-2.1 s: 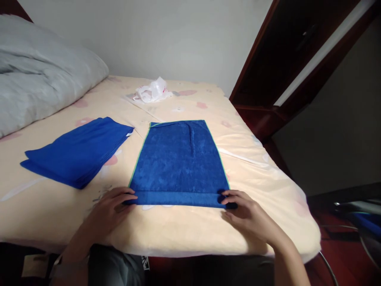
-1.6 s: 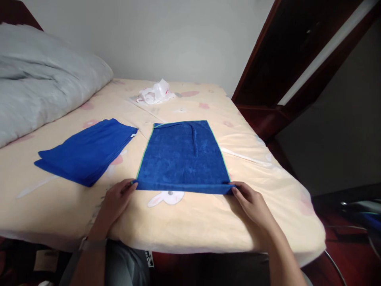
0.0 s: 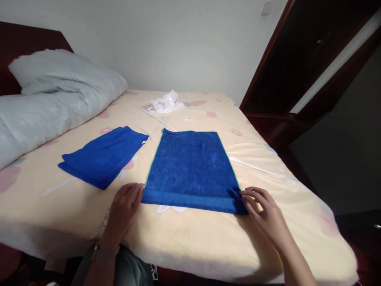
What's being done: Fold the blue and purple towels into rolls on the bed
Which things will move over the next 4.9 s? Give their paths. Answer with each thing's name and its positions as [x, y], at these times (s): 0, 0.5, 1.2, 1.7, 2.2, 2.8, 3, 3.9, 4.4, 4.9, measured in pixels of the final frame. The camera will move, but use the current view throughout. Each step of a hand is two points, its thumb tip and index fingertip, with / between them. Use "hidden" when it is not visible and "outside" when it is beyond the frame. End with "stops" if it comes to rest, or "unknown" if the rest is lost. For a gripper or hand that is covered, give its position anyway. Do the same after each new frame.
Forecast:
left hand: [144, 192]/[147, 186] [156, 207]/[158, 188] [153, 207]/[162, 187] [177, 215]/[176, 190] [152, 205]/[156, 187] [144, 202]/[156, 190] [146, 201]/[156, 190] [141, 186]/[140, 189] [145, 192]/[143, 181] [166, 212]/[170, 194]
right hand: [244, 199]/[239, 194] [231, 211]/[220, 194] [240, 212]/[231, 191] [194, 213]/[197, 192] [230, 213]/[226, 189] [245, 210]/[234, 192] [245, 209]/[233, 196] [248, 193]/[243, 192] [239, 201]/[243, 200] [195, 215]/[192, 196]

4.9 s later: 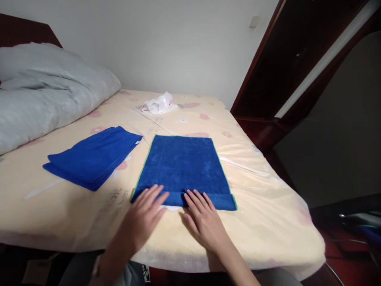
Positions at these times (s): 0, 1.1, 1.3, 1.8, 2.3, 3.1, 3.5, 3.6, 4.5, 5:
left hand: [159, 211]/[163, 193] [137, 202]/[145, 188] [135, 201]/[143, 187] [139, 183]/[136, 182] [137, 181]/[135, 176] [179, 221]/[183, 198] [156, 210]/[155, 187] [152, 209]/[151, 186] [135, 188]/[136, 182] [136, 182]/[135, 176]
right hand: [187, 213]/[185, 195] [229, 204]/[220, 191] [232, 203]/[223, 194] [229, 187]/[227, 188] [230, 186]/[229, 187] [180, 215]/[180, 194] [210, 207]/[215, 186] [212, 209]/[216, 186] [227, 189]/[225, 186] [227, 187]/[227, 180]

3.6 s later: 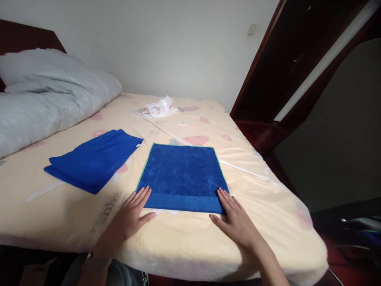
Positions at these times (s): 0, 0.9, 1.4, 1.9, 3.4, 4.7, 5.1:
left hand: [153, 213]/[152, 189] [136, 192]/[137, 185] [137, 186]/[136, 180] [159, 206]/[163, 192] [137, 183]/[139, 178] [153, 200]/[153, 183] [178, 210]/[182, 191]
right hand: [213, 213]/[217, 190] [228, 193]/[226, 190] [228, 191]/[228, 184] [205, 210]/[202, 194] [229, 186]/[229, 187] [211, 199]/[215, 185] [181, 204]/[182, 188]

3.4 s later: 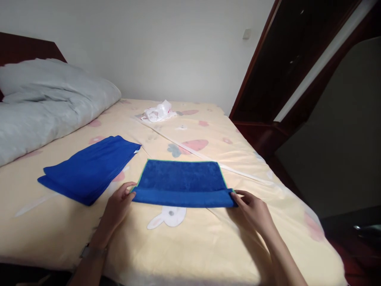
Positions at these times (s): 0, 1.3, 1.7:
left hand: [134, 192]/[136, 186] [151, 210]/[150, 191] [177, 221]/[182, 201]
right hand: [232, 193]/[231, 193] [212, 208]/[217, 192] [181, 214]/[182, 196]

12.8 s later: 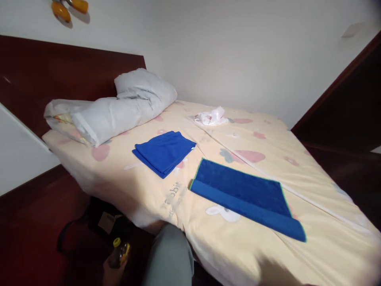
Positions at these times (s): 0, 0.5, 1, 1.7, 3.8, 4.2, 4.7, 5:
blue towel with green trim: [243, 195] [236, 194] [223, 186] [226, 183] [226, 191] [227, 190] stops

